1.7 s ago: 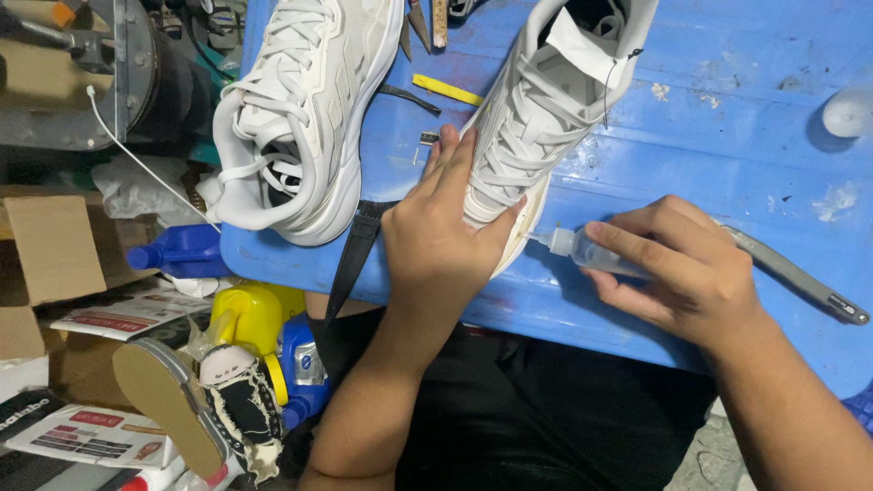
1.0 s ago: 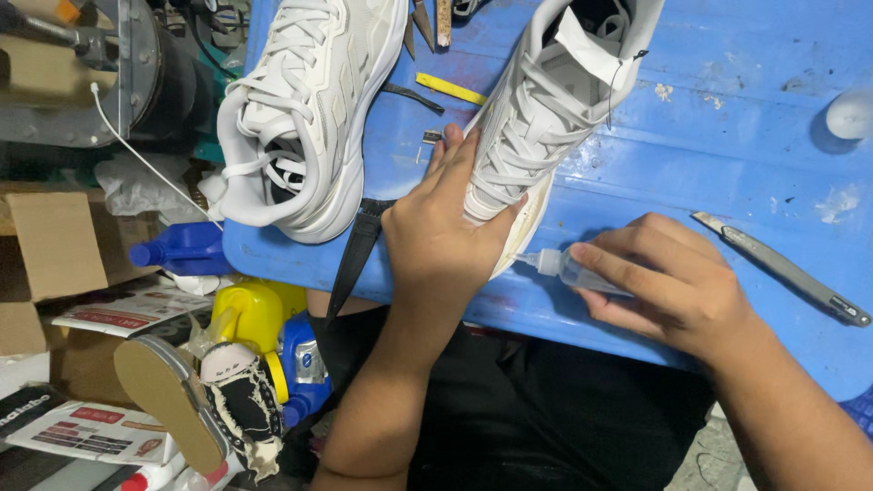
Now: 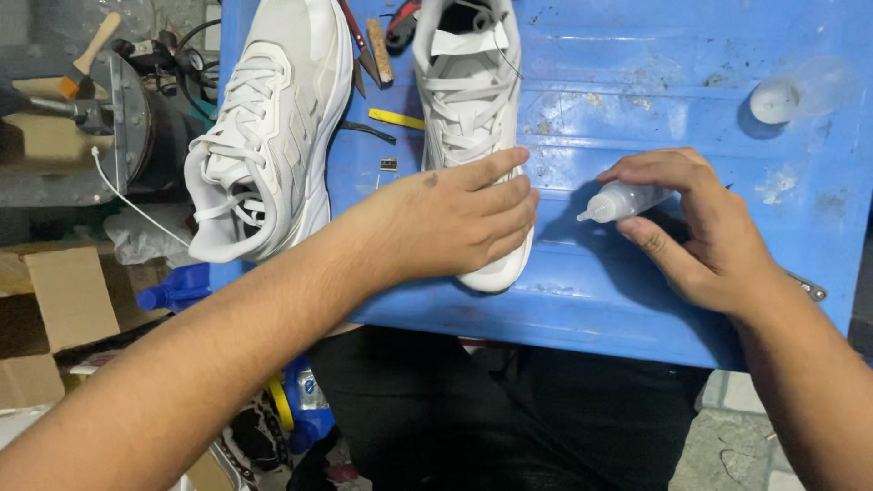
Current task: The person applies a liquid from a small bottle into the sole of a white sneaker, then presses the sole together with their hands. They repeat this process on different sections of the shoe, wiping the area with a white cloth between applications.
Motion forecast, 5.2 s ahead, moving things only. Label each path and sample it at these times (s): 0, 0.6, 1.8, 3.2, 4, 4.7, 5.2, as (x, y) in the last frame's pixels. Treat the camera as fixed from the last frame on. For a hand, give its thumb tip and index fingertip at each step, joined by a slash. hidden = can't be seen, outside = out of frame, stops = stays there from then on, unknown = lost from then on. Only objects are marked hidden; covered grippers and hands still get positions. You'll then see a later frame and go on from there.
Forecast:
white sneaker with paper tag: (471, 134) (452, 127) (450, 132) (449, 134) (477, 142) (503, 160) (507, 164)
small clear glue bottle: (625, 200) (607, 197) (597, 195) (620, 195) (616, 180) (615, 176) (620, 181)
left hand: (492, 227)/(530, 210) (479, 193)/(510, 179) (471, 210)/(505, 188) (471, 204)/(500, 190) (497, 185)/(511, 189) (517, 227)/(521, 225) (516, 230)/(518, 232)
right hand: (620, 226)/(625, 175) (608, 217)/(606, 172) (622, 204)/(593, 173) (610, 215)/(622, 170) (623, 197)/(620, 158) (636, 185)/(617, 152) (636, 184)/(618, 154)

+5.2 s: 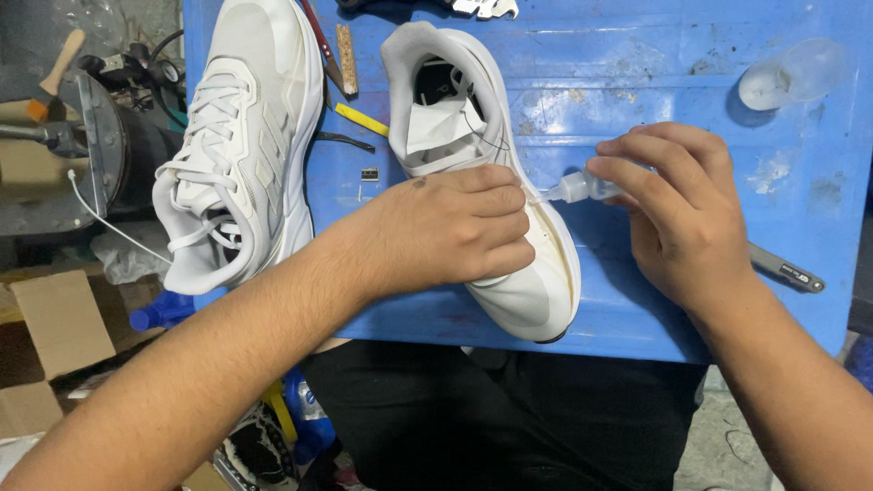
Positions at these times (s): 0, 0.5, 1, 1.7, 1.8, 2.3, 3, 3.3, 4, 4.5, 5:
white sneaker with paper tag: (480, 172) (481, 171) (480, 169) (485, 171) (476, 178) (472, 278) (462, 275) (447, 273) (454, 261) (447, 253) (464, 238)
small clear glue bottle: (597, 185) (615, 206) (682, 156) (662, 156) stops
left hand: (494, 239)/(495, 242) (492, 239)/(495, 240) (455, 270)/(498, 245) (528, 214)/(420, 136) (506, 222)/(424, 136) (464, 321)/(459, 219) (465, 300)/(458, 233) (433, 304)/(411, 231) (430, 277)/(403, 227) (425, 275)/(399, 222) (471, 289)/(399, 217)
right hand: (616, 185)/(594, 158) (647, 202)/(614, 181) (658, 176)/(736, 119) (649, 208)/(751, 137) (660, 242)/(782, 195) (471, 331)/(464, 204) (504, 267)/(494, 255) (463, 307)/(469, 246) (501, 262)/(472, 236) (466, 237)/(450, 220) (675, 259)/(723, 231)

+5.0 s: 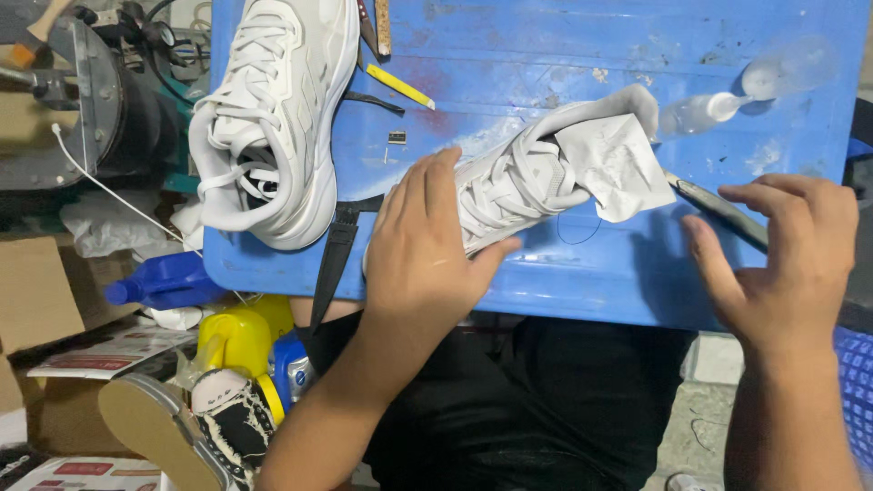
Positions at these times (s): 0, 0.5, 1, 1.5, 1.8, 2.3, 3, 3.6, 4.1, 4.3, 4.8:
white sneaker with paper tag: (511, 188) (520, 171) (523, 164) (523, 162) (525, 155) (525, 154) (523, 154) (524, 166) (521, 188) (518, 186) (509, 185)
small clear glue bottle: (697, 115) (697, 115) (703, 129) (590, 236) (560, 227) (561, 228) (561, 230) (693, 190) (724, 116) stops
left hand: (510, 243)/(451, 162) (498, 217)/(457, 159) (500, 213)/(461, 155) (501, 205)/(462, 158) (502, 209)/(463, 159) (503, 207)/(463, 157) (500, 203)/(463, 158) (505, 212)/(462, 157) (506, 239)/(463, 143) (490, 247)/(447, 154) (475, 236)/(448, 163)
right hand: (687, 228)/(735, 199) (693, 184)/(787, 120) (651, 152)/(696, 101) (588, 265)/(602, 214) (590, 278)/(595, 221) (601, 286)/(593, 217) (594, 277)/(601, 225) (688, 214)/(695, 159) (697, 144)/(739, 79) (733, 162)/(785, 96) (516, 216)/(472, 149)

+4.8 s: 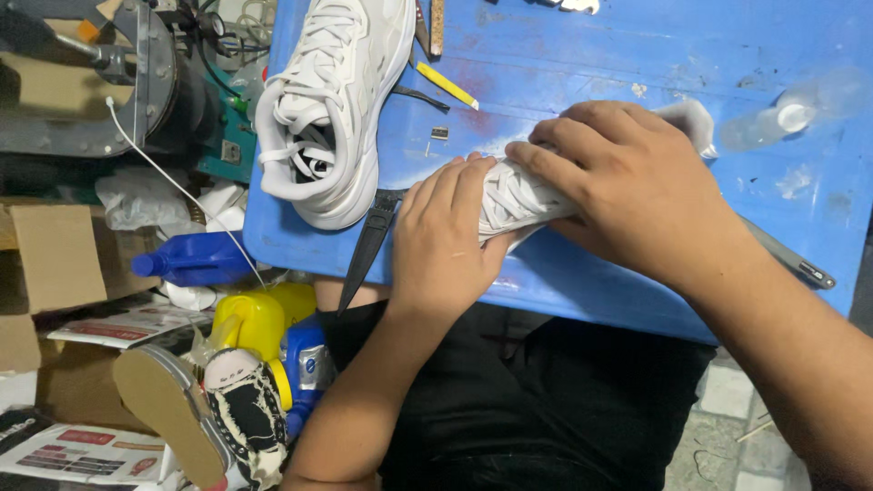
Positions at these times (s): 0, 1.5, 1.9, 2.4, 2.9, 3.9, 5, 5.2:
white sneaker with paper tag: (546, 184) (549, 190) (547, 282) (541, 281) (539, 281) (528, 269) (519, 220) (524, 210)
left hand: (505, 233)/(489, 159) (458, 278)/(423, 228) (513, 221)/(502, 179) (570, 216)/(566, 164) (558, 197)/(547, 169) (558, 161)/(540, 162) (589, 231)/(595, 188) (590, 214)/(603, 181)
right hand: (549, 214)/(516, 146) (559, 229)/(572, 156) (559, 346)/(614, 219) (577, 216)/(604, 161) (562, 237)/(590, 166) (563, 229)/(589, 152) (702, 191)/(799, 162) (698, 164)/(771, 117)

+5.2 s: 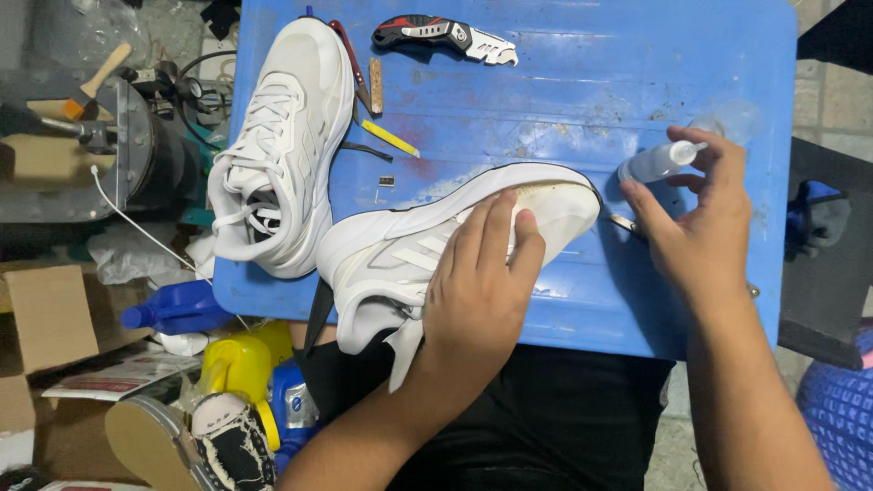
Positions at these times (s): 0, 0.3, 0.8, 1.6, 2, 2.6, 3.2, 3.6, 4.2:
white sneaker with paper tag: (457, 245) (455, 240) (455, 227) (449, 219) (451, 218) (453, 220) (456, 223) (469, 253) (466, 255)
small clear glue bottle: (657, 162) (650, 159) (603, 167) (566, 145) (564, 143) (584, 144) (624, 158) (636, 153) (631, 162)
left hand: (518, 244)/(523, 215) (512, 244)/(521, 198) (505, 215)/(497, 174) (505, 215)/(497, 177) (504, 216)/(501, 181) (510, 225)/(510, 197) (509, 230)/(515, 193) (532, 294)/(548, 228) (561, 298)/(556, 222)
right hand: (627, 185)/(683, 140) (627, 184)/(647, 141) (598, 205)/(611, 144) (584, 179)/(561, 127) (581, 180)/(552, 131) (596, 171)/(568, 126) (629, 192)/(630, 135) (615, 174)/(646, 127) (595, 265)/(611, 206)

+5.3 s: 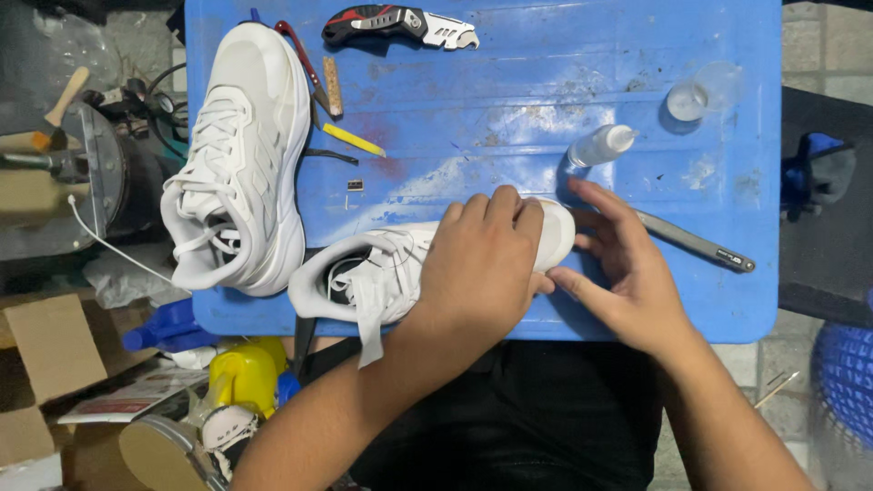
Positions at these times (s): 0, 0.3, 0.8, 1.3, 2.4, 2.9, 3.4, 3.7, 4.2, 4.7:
white sneaker with paper tag: (434, 262) (426, 268) (438, 256) (424, 275) (443, 308) (455, 313) (456, 307) (491, 308) (504, 304) (476, 306)
left hand: (548, 291)/(529, 224) (529, 292)/(535, 199) (488, 301)/(419, 211) (463, 290)/(407, 227) (469, 339)/(393, 331) (453, 321)/(408, 334) (451, 303)/(402, 324) (434, 336)/(412, 289) (463, 290)/(481, 254) (438, 334)/(458, 257)
right hand: (554, 277)/(575, 191) (548, 278)/(563, 187) (505, 277)/(520, 199) (505, 266)/(496, 189) (480, 300)/(476, 280) (495, 305)/(479, 273) (497, 299)/(485, 251) (495, 295)/(494, 246) (499, 262)/(504, 208) (494, 269)/(496, 216)

